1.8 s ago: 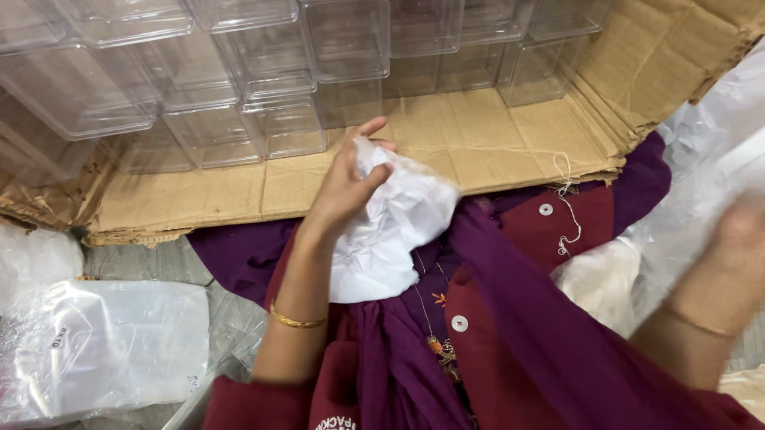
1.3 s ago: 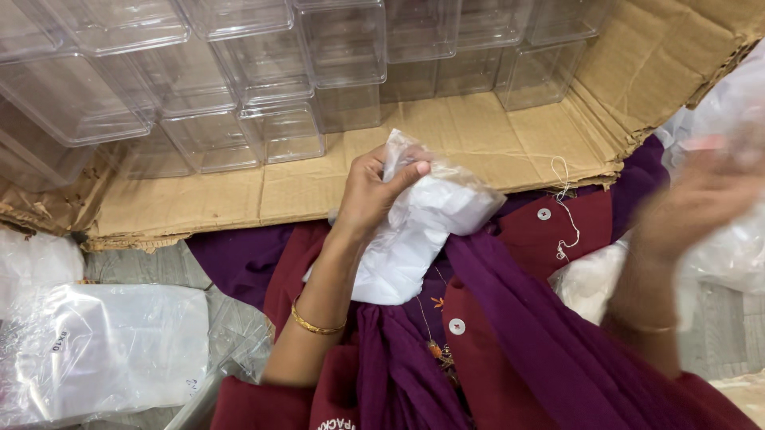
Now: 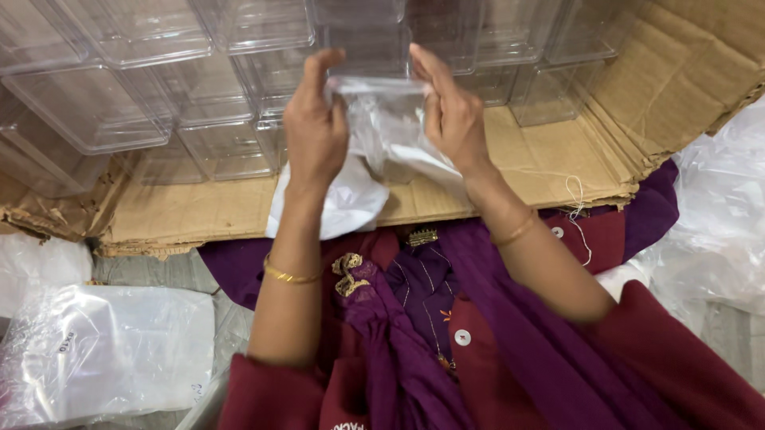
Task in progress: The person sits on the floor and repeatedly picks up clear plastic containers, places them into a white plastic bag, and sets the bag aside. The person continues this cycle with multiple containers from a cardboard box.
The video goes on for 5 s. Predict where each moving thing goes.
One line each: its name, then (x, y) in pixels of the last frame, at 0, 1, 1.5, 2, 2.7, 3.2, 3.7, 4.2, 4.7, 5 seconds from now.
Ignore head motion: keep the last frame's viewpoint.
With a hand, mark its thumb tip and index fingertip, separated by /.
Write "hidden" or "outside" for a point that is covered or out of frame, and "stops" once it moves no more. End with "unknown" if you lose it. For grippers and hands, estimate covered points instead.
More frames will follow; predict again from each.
bunch of white plastic bags: (329, 201) (346, 272) (407, 242) (414, 248) (373, 260) (407, 236) (420, 249) (430, 231) (386, 257) (418, 208)
clear plastic bag: (388, 131) (456, 244) (759, 149) hidden hidden hidden hidden hidden hidden hidden
clear plastic bag: hidden hidden hidden hidden (467, 227) (468, 164) (489, 196) (503, 200) hidden hidden
clear plastic container: (368, 62) (444, 244) (758, 149) hidden hidden hidden hidden hidden hidden hidden
clear plastic container: hidden hidden hidden hidden hidden (451, 100) (489, 196) (510, 206) hidden hidden
left hand: (333, 91)/(338, 56) (400, 199)/(404, 199) (437, 189)/(443, 162) (460, 191)/(452, 190) (414, 161)/(406, 173) (412, 117)/(408, 94) (420, 176)/(427, 166) (476, 159)/(470, 142) (364, 180)/(386, 182) (393, 143)/(412, 147)
right hand: (428, 81)/(415, 38) (475, 203)/(462, 200) outside/(740, 153) (502, 202)/(502, 189) (538, 170)/(523, 182) (494, 116)/(475, 73) (510, 153)/(504, 155) (466, 158)/(463, 156) (451, 167)/(449, 158) (443, 172)/(443, 158)

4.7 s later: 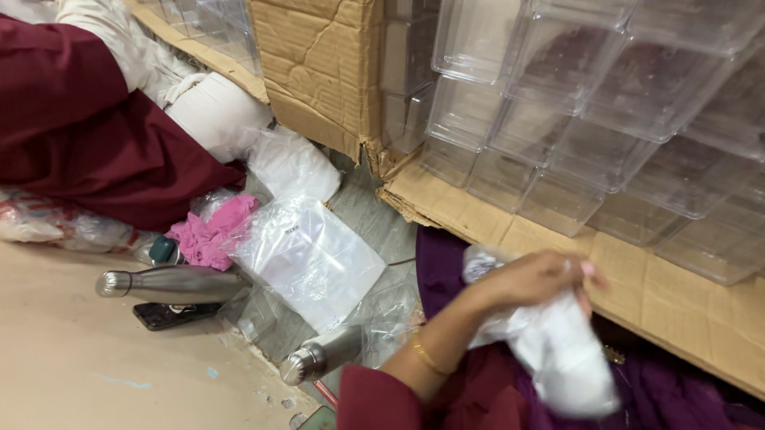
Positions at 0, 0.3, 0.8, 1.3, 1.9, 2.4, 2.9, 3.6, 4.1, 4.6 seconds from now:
bunch of white plastic bags: (556, 346) (610, 326) (600, 318) (563, 270) (492, 232) (504, 239) (497, 242) (487, 294) (519, 281) (628, 337)
clear plastic bag: hidden hidden hidden (640, 246) (532, 188) (569, 221) (527, 213) (585, 390) outside hidden
clear plastic container: hidden hidden hidden hidden (549, 90) (569, 125) (536, 126) (592, 398) outside hidden
left hand: (584, 268)/(598, 282) (626, 254)/(639, 268) (626, 274)/(616, 273) (545, 182)/(532, 193) (491, 133)/(497, 83) (522, 154)/(520, 132) (491, 138)/(496, 98) (513, 285)/(520, 279) (608, 290)/(614, 276) (679, 315)/(680, 325)
right hand: (667, 313)/(668, 304) (657, 312)/(663, 299) (677, 281)/(668, 275) (688, 198)/(679, 186) (585, 157)/(567, 119) (638, 168)/(625, 136) (591, 173)/(586, 123) (614, 313)/(606, 298) (715, 385)/(675, 356) outside

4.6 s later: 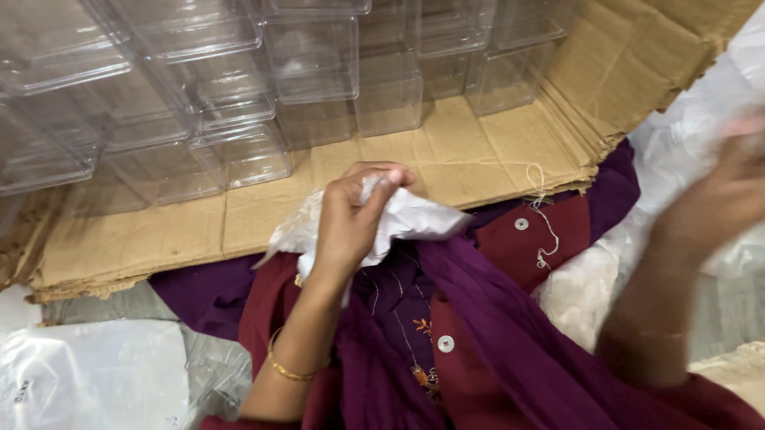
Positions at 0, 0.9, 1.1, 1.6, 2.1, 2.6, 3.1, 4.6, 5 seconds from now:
bunch of white plastic bags: (382, 221) (375, 241) (376, 220) (389, 265) (349, 247) (431, 227) (437, 226) (411, 251) (391, 256)
clear plastic bag: hidden (436, 194) (420, 161) (446, 255) (506, 277) hidden hidden hidden hidden
clear plastic container: (388, 102) (388, 102) (388, 102) (448, 251) (510, 296) hidden hidden hidden hidden
clear plastic container: (507, 79) (507, 79) (507, 79) (507, 79) (507, 79) (507, 79) (507, 79) (496, 239) (507, 248)
left hand: (397, 177)/(408, 181) (374, 159)/(370, 169) (364, 141)/(354, 123) (383, 221)/(394, 205) (438, 188)/(442, 175) (447, 182)/(447, 182) (456, 190)/(457, 175) (440, 197)/(447, 182) (442, 191)/(449, 180)
right hand: (618, 151)/(659, 124) (501, 153)/(495, 168) (447, 92)/(427, 77) (505, 215)/(495, 197) (492, 261)/(469, 253) (691, 155)/(708, 136) (474, 207)/(470, 199) (551, 215)/(544, 196) (524, 217)/(506, 201)

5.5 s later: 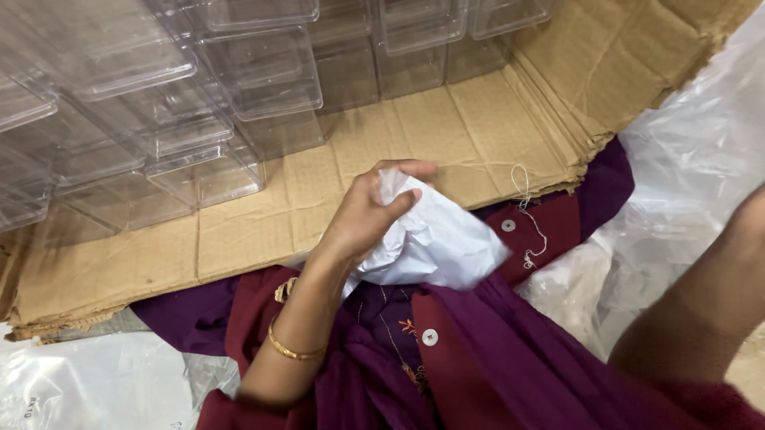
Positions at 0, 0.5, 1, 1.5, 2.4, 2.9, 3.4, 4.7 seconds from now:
bunch of white plastic bags: (430, 239) (427, 236) (386, 255) (319, 250) (343, 306) (350, 274) (398, 256) (365, 227)
clear plastic bag: hidden hidden (417, 229) (325, 138) (428, 278) (468, 323) hidden hidden
clear plastic container: (269, 72) (269, 72) (269, 72) (262, 43) (421, 258) (469, 355) hidden hidden
left hand: (421, 193)/(431, 174) (437, 190)/(426, 189) (372, 190)/(384, 213) (246, 101)/(214, 54) (358, 231)/(365, 219) (440, 203)/(442, 186) (436, 199)/(438, 193) (324, 112)/(316, 92)
right hand: (748, 120)/(742, 104) (463, 202)/(464, 183) (444, 194)/(430, 190) (358, 60)/(314, 34) (452, 229)/(445, 208) (468, 274)/(443, 242) (681, 129)/(735, 96) (426, 93)/(396, 65)

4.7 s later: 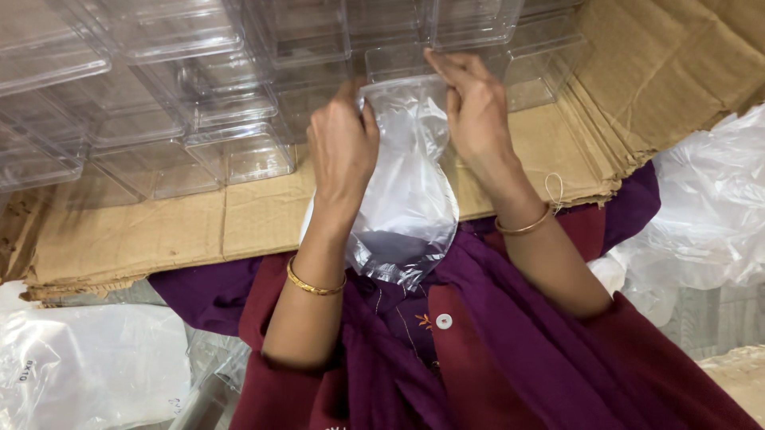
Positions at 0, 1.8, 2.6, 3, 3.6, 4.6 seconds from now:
bunch of white plastic bags: (388, 221) (470, 235) (460, 242) (451, 236) (451, 231) (421, 270)
clear plastic bag: hidden hidden hidden (499, 220) (516, 205) (533, 259)
clear plastic container: (538, 74) (538, 74) (538, 74) (538, 74) (538, 74) (530, 252)
left hand: (361, 101)/(356, 81) (504, 182)/(506, 170) (515, 184)/(512, 170) (486, 177)/(473, 166) (462, 118)/(456, 138) (460, 188)/(474, 180)
right hand: (463, 94)/(438, 62) (696, 123)/(750, 85) (527, 184)/(537, 185) (526, 200)/(525, 182) (627, 176)/(591, 202) (544, 208)/(536, 195)

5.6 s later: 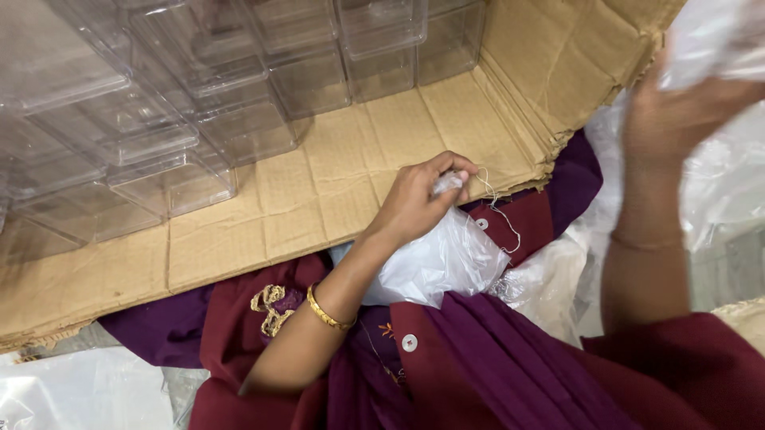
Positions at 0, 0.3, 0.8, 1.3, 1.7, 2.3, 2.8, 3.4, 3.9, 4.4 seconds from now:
bunch of white plastic bags: (436, 257) (427, 255) (215, 334) (266, 280) (264, 278) (245, 279) (260, 283) (315, 331) (322, 340) (330, 350)
clear plastic container: (251, 129) (251, 129) (251, 129) (251, 129) (251, 129) (276, 122) (324, 101) stops
clear plastic container: (179, 182) (179, 182) (179, 182) (179, 182) (179, 182) (179, 182) (191, 178) (317, 223) (318, 237) (341, 246)
clear plastic lid: hidden hidden hidden hidden hidden hidden hidden (347, 214) (380, 210) (355, 245)
left hand: (460, 180)/(470, 170) (454, 181)/(463, 171) (142, 254)/(128, 239) (206, 194)/(172, 195) (201, 200)/(137, 171) (182, 204)/(140, 167) (190, 205)/(144, 156) (288, 222)/(297, 172) (295, 219)/(311, 179) (315, 223)/(340, 191)
right hand: (671, 64)/outside (631, 49)/(713, 31) unknown

